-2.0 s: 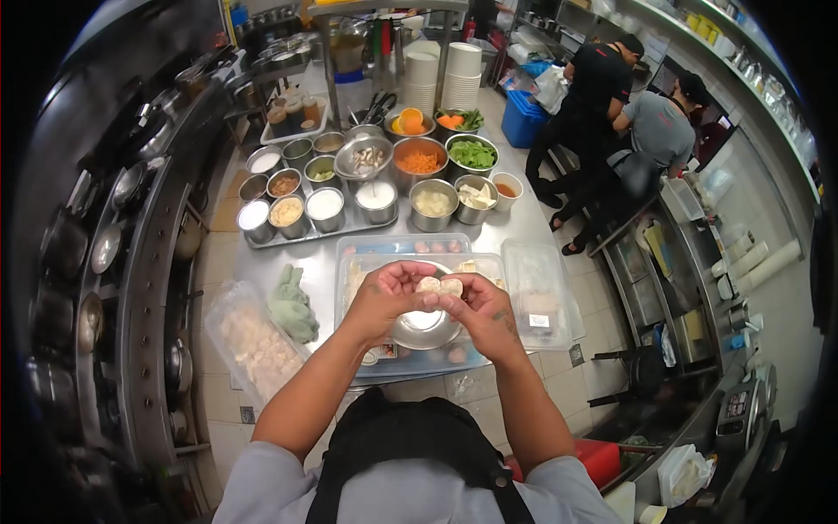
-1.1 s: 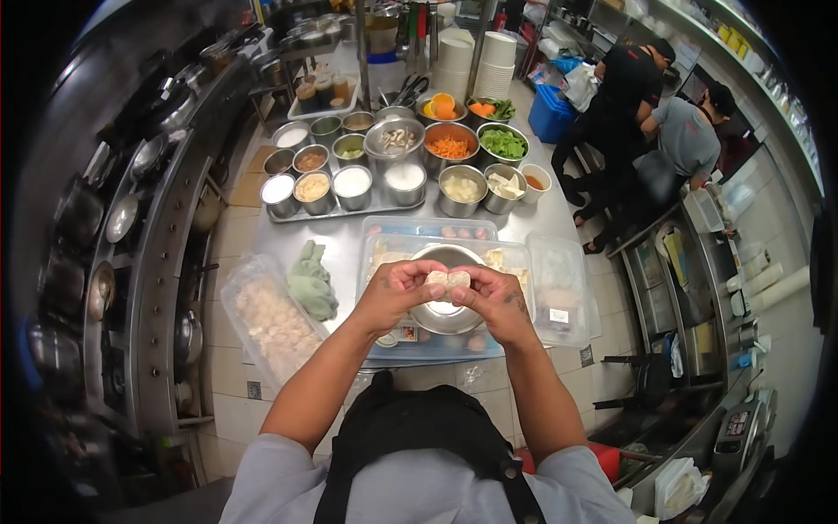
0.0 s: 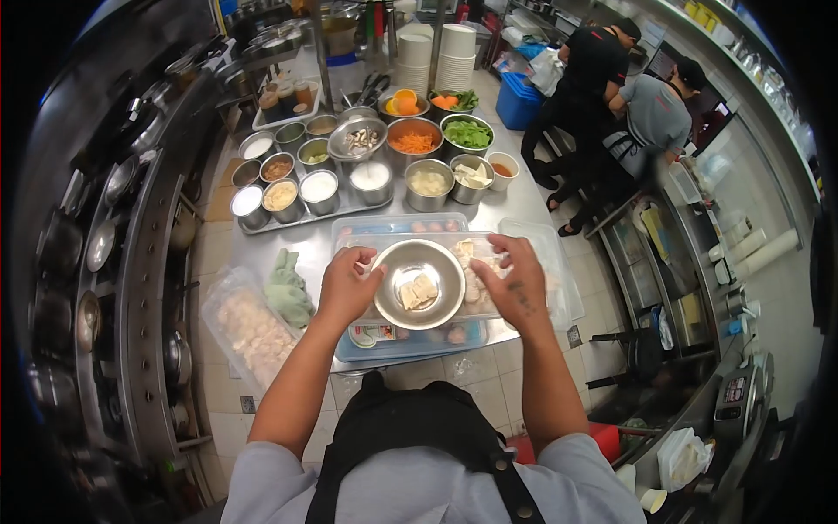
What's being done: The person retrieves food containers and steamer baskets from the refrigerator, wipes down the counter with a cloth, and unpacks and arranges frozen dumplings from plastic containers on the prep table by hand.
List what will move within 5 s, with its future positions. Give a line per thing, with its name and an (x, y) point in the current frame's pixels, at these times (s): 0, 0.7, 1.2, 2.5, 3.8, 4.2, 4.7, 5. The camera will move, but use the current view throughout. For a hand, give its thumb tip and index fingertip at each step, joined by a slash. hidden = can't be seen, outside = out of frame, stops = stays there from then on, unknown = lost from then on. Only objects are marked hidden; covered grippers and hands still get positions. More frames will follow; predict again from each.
small steel bowl: (418, 284) (402, 282) (423, 279) (241, 167) stops
pair of frozen dumplings: (418, 291) (400, 288) hidden hidden hidden hidden hidden hidden
clump of frozen dumplings: (466, 252) (470, 261) (431, 281) (243, 167) stops
translucent plastic sheet: (250, 329) (250, 329) (250, 329) (250, 329) (250, 329) (249, 333) (238, 328) (233, 317)
left hand: (382, 266)/(372, 251) (359, 273)/(353, 270) (393, 289)/(390, 290) (227, 171)/(226, 171) (209, 161)/(205, 158) (209, 292)/(211, 294) (202, 272)/(203, 273) (202, 261)/(205, 261)
right hand: (475, 263)/(493, 237) (475, 274)/(483, 248) (444, 295)/(449, 256) (373, 385)/(383, 387) (321, 394)/(330, 394) (283, 373)/(299, 365) (267, 367)/(276, 375) (257, 367)/(266, 372)

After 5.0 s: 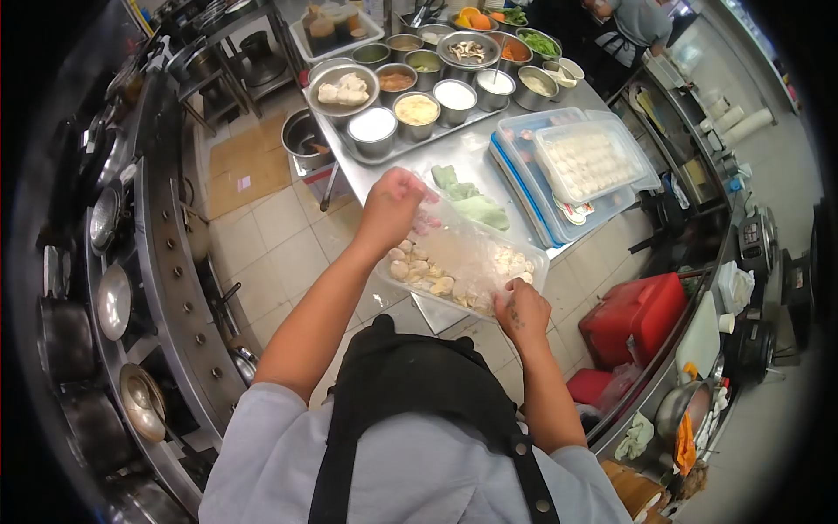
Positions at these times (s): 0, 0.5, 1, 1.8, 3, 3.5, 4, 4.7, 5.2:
translucent plastic sheet: (465, 244) (470, 254) (472, 256) (472, 256) (472, 256) (472, 256) (466, 260) (472, 261) (573, 137)
clear plastic lid: (588, 156) (588, 156) (588, 156) (595, 157) (636, 112) (630, 147) (622, 141) stops
left hand: (422, 182)/(419, 183) (375, 218)/(371, 222) (446, 187)/(434, 171) (608, 183)/(576, 140) (537, 165)/(532, 165) (537, 168)/(526, 173) (417, 235)/(400, 237) (388, 237)/(381, 235) (489, 119)/(485, 122)
right hand: (503, 288)/(513, 288) (557, 289)/(556, 292) (608, 245)/(620, 241) (627, 147)/(635, 152) (692, 122)/(687, 123) (656, 168)/(653, 174) (656, 161)/(655, 152) (556, 284)/(549, 275) (650, 140)/(638, 129)

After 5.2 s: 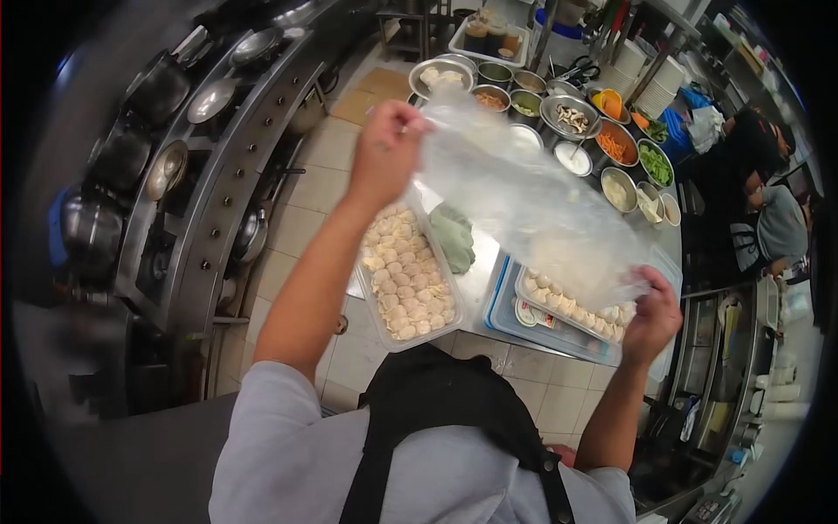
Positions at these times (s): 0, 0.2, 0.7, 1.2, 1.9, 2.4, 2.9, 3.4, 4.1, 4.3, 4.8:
translucent plastic sheet: (530, 203) (586, 247) (595, 285) (605, 292) (597, 294) (601, 293) (598, 291) stops
left hand: (422, 121)/(418, 121) (510, 174)/(504, 172) (535, 245)/(530, 241) (565, 271)/(574, 250) (574, 272)/(576, 241) (575, 264)/(580, 251) (558, 248)/(559, 219) (558, 252)/(559, 222) (558, 257)/(554, 229) (559, 255)/(553, 227) (560, 245)/(562, 227)
right hand: (647, 288)/(641, 266) (679, 296)/(678, 287) (660, 311)/(665, 303) (655, 306)/(668, 296) (634, 313)/(650, 292) (638, 312)/(642, 296) (640, 317)/(655, 306) (633, 319)/(645, 307) stops

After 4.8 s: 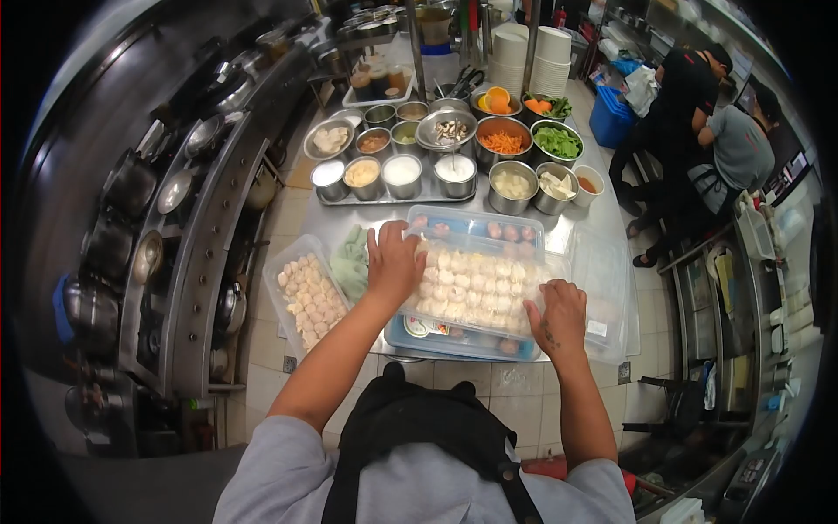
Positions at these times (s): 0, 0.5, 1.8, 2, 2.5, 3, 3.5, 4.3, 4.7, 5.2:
clear plastic tub of dumplings: (310, 296) (310, 296) (316, 307) (314, 305) (302, 305) (305, 307) (305, 309) (315, 308) (322, 325) (321, 324)
thin clear plastic film: hidden hidden (339, 303) (337, 301) (329, 301) (331, 302) (332, 304) (331, 283) (323, 264) (307, 257)
left hand: (422, 254)/(418, 236) (417, 241)/(414, 229) (274, 259)/(277, 255) (279, 256)/(284, 252) (281, 257)/(283, 241) (279, 257)/(287, 246) (274, 261)/(282, 245) (300, 274)/(289, 254) (299, 294)/(304, 276) (290, 295)/(301, 283)
right hand: (531, 303)/(543, 286) (528, 305)/(540, 286) (309, 250)/(321, 244) (306, 245)/(316, 242) (288, 239)/(294, 237) (294, 253)/(297, 254) (298, 250)/(300, 253) (304, 236)/(302, 243) (322, 286)/(330, 274) (366, 348)/(380, 344)

